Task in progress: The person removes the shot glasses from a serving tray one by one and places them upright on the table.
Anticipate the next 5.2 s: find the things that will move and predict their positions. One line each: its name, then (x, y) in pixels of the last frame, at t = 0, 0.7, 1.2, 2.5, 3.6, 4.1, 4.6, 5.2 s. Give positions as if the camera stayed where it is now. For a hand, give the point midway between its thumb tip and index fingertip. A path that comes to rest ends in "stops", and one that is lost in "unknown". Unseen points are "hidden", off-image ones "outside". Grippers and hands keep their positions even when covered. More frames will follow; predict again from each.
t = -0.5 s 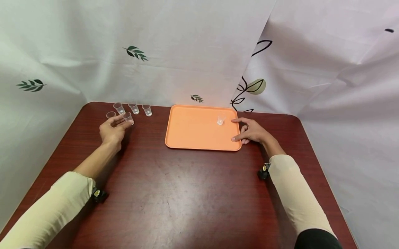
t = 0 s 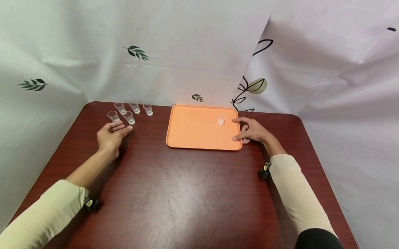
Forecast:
left hand: (122, 124) (131, 128) (145, 125) (188, 110) (217, 118) (221, 117) (224, 118) (218, 118)

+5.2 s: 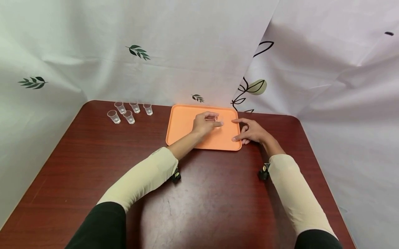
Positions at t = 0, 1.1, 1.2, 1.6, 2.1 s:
clear shot glass: (220, 121) (194, 120) (190, 119) (176, 116) (159, 116)
left hand: (218, 119) (193, 117) (189, 116) (174, 112) (158, 112)

